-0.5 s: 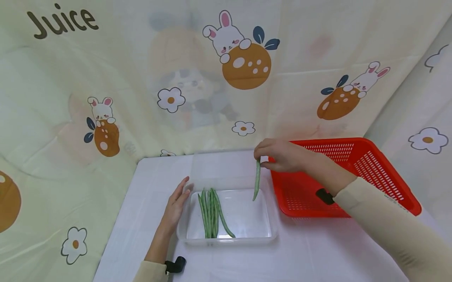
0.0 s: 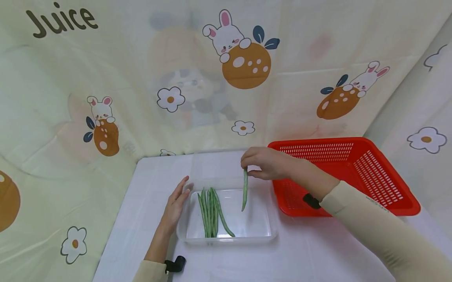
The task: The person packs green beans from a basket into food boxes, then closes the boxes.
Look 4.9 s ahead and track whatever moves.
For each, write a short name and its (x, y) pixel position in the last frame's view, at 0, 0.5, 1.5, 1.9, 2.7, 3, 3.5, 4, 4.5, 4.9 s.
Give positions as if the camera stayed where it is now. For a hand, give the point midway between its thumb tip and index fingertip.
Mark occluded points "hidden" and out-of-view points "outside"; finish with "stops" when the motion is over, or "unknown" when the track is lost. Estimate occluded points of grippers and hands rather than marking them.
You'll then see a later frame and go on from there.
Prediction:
green bean: (245, 190) (228, 200) (221, 216) (220, 217) (221, 214) (221, 214) (221, 214) (221, 214) (221, 214) hidden
translucent plastic box lid: (226, 169) (226, 169) (226, 169) (226, 169) (226, 169) (225, 168) (221, 164) (204, 142) (202, 157) (225, 206)
right hand: (253, 173) (236, 182) (226, 199) (224, 200) (244, 149) (246, 162) (255, 152) (248, 130) (243, 157) (242, 166)

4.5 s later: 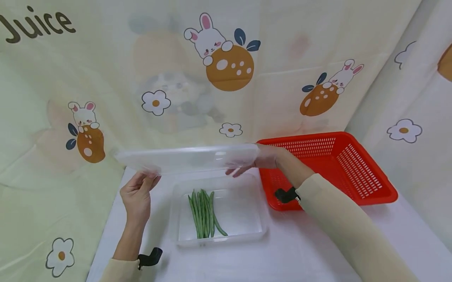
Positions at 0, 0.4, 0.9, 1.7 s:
translucent plastic box lid: (189, 159) (215, 207) (215, 210) hidden
left hand: (164, 170) (172, 169) (189, 177) unknown
right hand: (231, 157) (230, 166) (235, 172) unknown

